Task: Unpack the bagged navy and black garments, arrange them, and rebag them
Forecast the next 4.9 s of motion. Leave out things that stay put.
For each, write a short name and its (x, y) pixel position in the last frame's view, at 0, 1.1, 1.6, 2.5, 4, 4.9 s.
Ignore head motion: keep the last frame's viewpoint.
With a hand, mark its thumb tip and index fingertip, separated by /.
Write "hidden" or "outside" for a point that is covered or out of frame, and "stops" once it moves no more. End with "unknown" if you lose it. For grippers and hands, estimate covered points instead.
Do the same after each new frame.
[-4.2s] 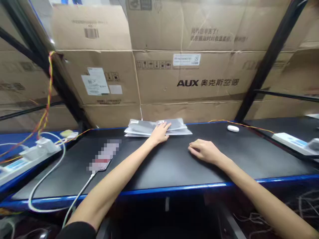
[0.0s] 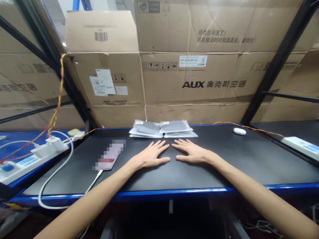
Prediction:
frosted plastic zip bag: (176, 126) (176, 126) (176, 126) (176, 126) (176, 126) (180, 136)

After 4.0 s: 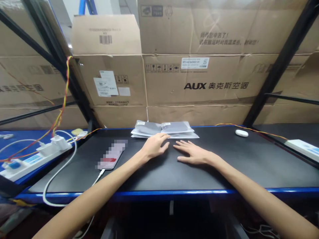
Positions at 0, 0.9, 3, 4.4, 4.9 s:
frosted plastic zip bag: (177, 127) (181, 137) (173, 145) (181, 144) (179, 144)
navy garment: hidden hidden hidden (179, 152) (173, 166)
left hand: (168, 143)/(171, 136) (170, 146)/(176, 141) (151, 151)/(151, 153) (172, 151)/(177, 149) (166, 162)/(170, 162)
right hand: (178, 160)/(173, 146) (186, 159)/(180, 146) (195, 157)/(192, 158) (194, 157)/(196, 163) (201, 153)/(203, 158)

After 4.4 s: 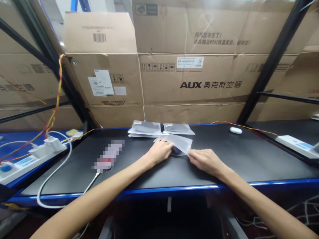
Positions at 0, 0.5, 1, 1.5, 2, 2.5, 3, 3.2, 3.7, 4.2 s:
frosted plastic zip bag: (177, 143) (176, 142) (181, 143) (193, 137) (195, 131) stops
navy garment: (176, 150) (170, 164) (174, 170) (171, 160) (169, 155) (172, 153) (170, 153) (174, 154) (177, 155) (175, 155)
left hand: (170, 150)/(174, 148) (163, 160)/(167, 160) (165, 181)/(176, 168) (166, 165)/(170, 154) (157, 160)/(166, 152) (171, 154)/(167, 157) (153, 146)/(155, 144) (152, 152)/(155, 153) (175, 162)/(172, 155) (143, 149)/(144, 147)
right hand: (191, 155)/(193, 160) (198, 151)/(199, 155) (192, 159)/(190, 152) (196, 144)/(196, 140) (193, 137)/(195, 133) (182, 149)/(181, 151) (188, 157)/(185, 145) (194, 157)/(189, 148) (192, 161)/(186, 150) (201, 161)/(195, 151)

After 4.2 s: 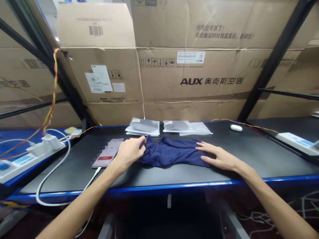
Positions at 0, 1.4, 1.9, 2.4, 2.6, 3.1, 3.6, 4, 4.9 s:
frosted plastic zip bag: (176, 126) (176, 126) (176, 126) (176, 126) (176, 126) (176, 126) (176, 126) (176, 126) (177, 138)
navy garment: (174, 152) (176, 159) (177, 158) (178, 155) (178, 156) (176, 157) (176, 157) (172, 161) (172, 161)
left hand: (143, 146)/(144, 144) (143, 167)/(143, 174) (161, 141)/(168, 137) (164, 135)/(164, 134) (164, 137)/(164, 134) (168, 154)/(170, 142) (167, 155)/(169, 143) (166, 137)/(170, 133) (163, 144)/(172, 138)
right hand: (201, 158)/(195, 148) (216, 158)/(214, 171) (204, 148)/(197, 141) (196, 132)/(197, 134) (195, 135)/(196, 134) (180, 154)/(175, 143) (180, 156)/(175, 144) (180, 156)/(175, 144) (184, 154)/(178, 145)

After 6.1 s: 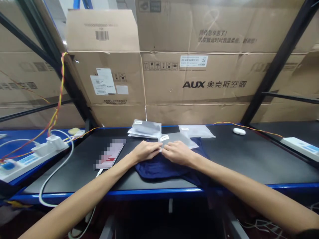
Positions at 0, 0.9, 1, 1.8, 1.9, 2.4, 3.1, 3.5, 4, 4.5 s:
frosted plastic zip bag: (178, 139) (172, 139) (173, 139) (178, 139) (179, 139) (176, 138) (187, 129) stops
black garment: hidden hidden hidden (179, 145) (181, 146) (172, 159) (172, 159) (173, 158) (182, 151) (180, 150)
left hand: (159, 150)/(163, 147) (151, 141)/(158, 142) (153, 143)/(161, 142) (172, 145)/(176, 143) (170, 146)/(179, 144) (154, 163)/(171, 160) (154, 162)/(173, 156) (158, 156)/(171, 150) (176, 159)/(179, 149) (163, 152)/(177, 148)
right hand: (166, 152)/(165, 153) (195, 146)/(198, 151) (195, 146)/(197, 150) (193, 148)/(196, 152) (195, 146)/(197, 151) (194, 149)/(191, 147) (200, 134)/(195, 133) (199, 136)/(194, 134) (194, 158)/(187, 149) (200, 159)/(193, 149)

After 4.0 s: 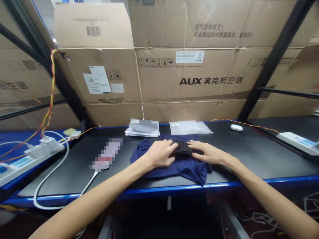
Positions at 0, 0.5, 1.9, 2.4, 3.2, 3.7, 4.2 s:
black garment: (179, 149) (177, 148) (186, 148) (179, 146) (182, 151) (167, 149) (167, 149)
left hand: (173, 157)/(176, 147) (160, 151)/(175, 146) (181, 144)/(182, 145) (162, 148)/(162, 149) (170, 148)/(178, 146) (139, 143)/(136, 144) (144, 144)/(149, 136)

